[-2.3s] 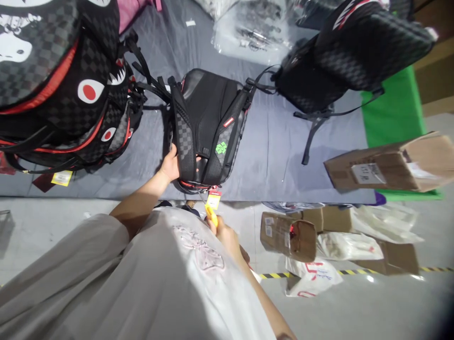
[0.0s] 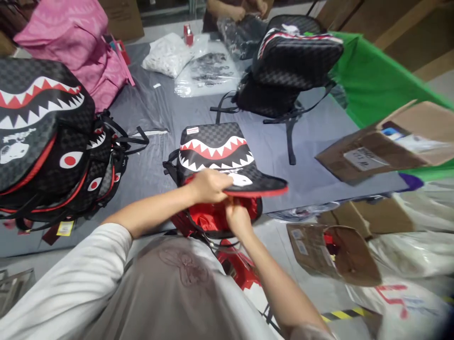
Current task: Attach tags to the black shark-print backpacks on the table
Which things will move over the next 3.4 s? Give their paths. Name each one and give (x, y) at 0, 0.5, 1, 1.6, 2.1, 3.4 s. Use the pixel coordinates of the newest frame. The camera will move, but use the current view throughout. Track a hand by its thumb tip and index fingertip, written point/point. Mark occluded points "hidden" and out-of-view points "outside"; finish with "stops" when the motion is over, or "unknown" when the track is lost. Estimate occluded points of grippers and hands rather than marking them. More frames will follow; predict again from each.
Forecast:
yellow air blow gun: (211, 229) (209, 224) (215, 214) (222, 202) (213, 201) (222, 195)
black shark-print backpack: (219, 175) (205, 175) (194, 175) (201, 174) (202, 171) (214, 171)
left hand: (226, 189)/(224, 191) (209, 162)/(210, 164) (191, 158)/(189, 166) (208, 162)/(202, 169) (207, 155)/(200, 162) (221, 170)/(211, 171)
right hand: (227, 213)/(229, 213) (208, 219)/(215, 218) unknown

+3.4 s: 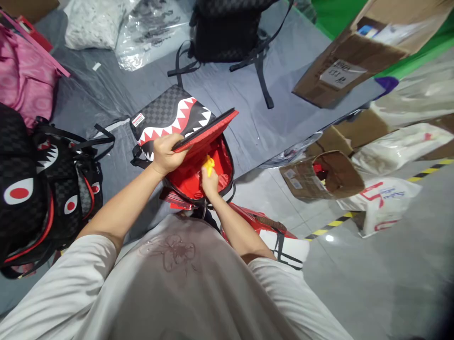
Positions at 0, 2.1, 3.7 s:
yellow air blow gun: (209, 166) hidden (257, 175)
black shark-print backpack: (184, 146) (164, 144) (166, 150)
left hand: (190, 142)/(182, 147) (203, 189)/(202, 191) (142, 150)/(120, 154)

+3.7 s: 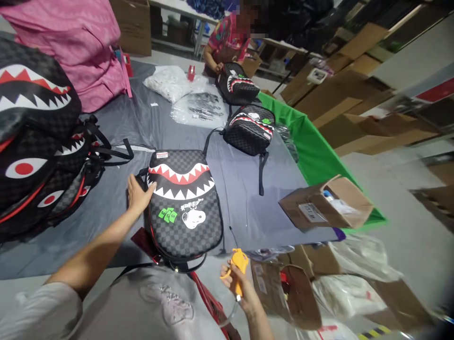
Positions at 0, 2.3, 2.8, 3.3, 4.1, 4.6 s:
yellow air blow gun: (240, 263) hidden hidden (257, 164) (154, 190) (144, 204)
black shark-print backpack: (184, 203) hidden hidden (251, 121) stops
black shark-print backpack: (35, 123) outside outside (151, 201) (143, 211) (144, 205)
left hand: (157, 182)/(135, 173) (97, 136)/(52, 108) outside (101, 195)/(105, 199) (105, 237)/(116, 232) (98, 234)/(120, 236)

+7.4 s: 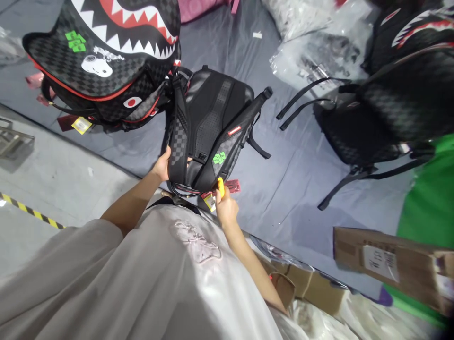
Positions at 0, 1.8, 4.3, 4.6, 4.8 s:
yellow air blow gun: (221, 187) (210, 208) (258, 172) (224, 206) (214, 181)
black shark-print backpack: (209, 130) (212, 132) (225, 152) (220, 153) (230, 154)
left hand: (167, 147)/(188, 156) (208, 172)/(223, 159) (253, 137)/(232, 147) (253, 131)/(233, 143) (259, 145)/(236, 152)
right hand: (216, 192)/(223, 189) (210, 208)/(206, 203) (258, 167)/(261, 173) (227, 211)/(233, 213) (221, 188)/(224, 184)

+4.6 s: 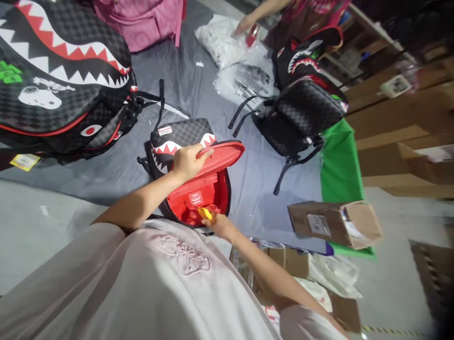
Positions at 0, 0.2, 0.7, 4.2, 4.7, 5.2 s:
yellow air blow gun: (206, 214) (192, 192) (205, 189) hidden (241, 210) (204, 137)
black shark-print backpack: (192, 170) (196, 169) (208, 168) hidden (277, 164) (277, 164)
black shark-print backpack: (60, 80) (60, 80) (60, 80) (119, 17) (173, 168) (176, 168)
left hand: (214, 149)/(200, 159) (221, 160)/(205, 166) (220, 159)/(205, 162) outside/(38, 64) (127, 162)/(121, 158) (143, 176)/(150, 177)
right hand: (209, 218)/(214, 219) (199, 198)/(202, 193) (202, 194)/(207, 188) unknown

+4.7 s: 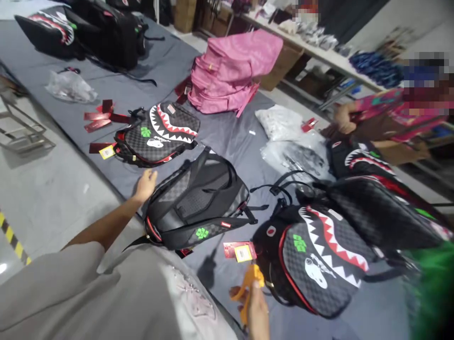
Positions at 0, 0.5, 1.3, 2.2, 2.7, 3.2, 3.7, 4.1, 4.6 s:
yellow air blow gun: (251, 281) (237, 187) (234, 216) (259, 244) (202, 264) (202, 249) (202, 249) (204, 254) (180, 268)
black shark-print backpack: (199, 200) (201, 201) (201, 201) (207, 196) (208, 198) (212, 192) stops
left hand: (167, 178)/(163, 173) (173, 194)/(176, 198) (190, 214)/(190, 198) (210, 236)/(212, 218) (173, 191)/(180, 199) (176, 185)/(188, 199) (172, 182)/(184, 194) (176, 182)/(189, 196) (183, 197)/(187, 199)
right hand: (254, 275)/(236, 277) (225, 195)/(226, 205) (235, 210)/(243, 227) (260, 248)/(259, 258) (199, 266)/(201, 269) (198, 254)/(201, 258) (198, 253)/(201, 258) (201, 255)/(203, 257) (176, 272)/(176, 276)

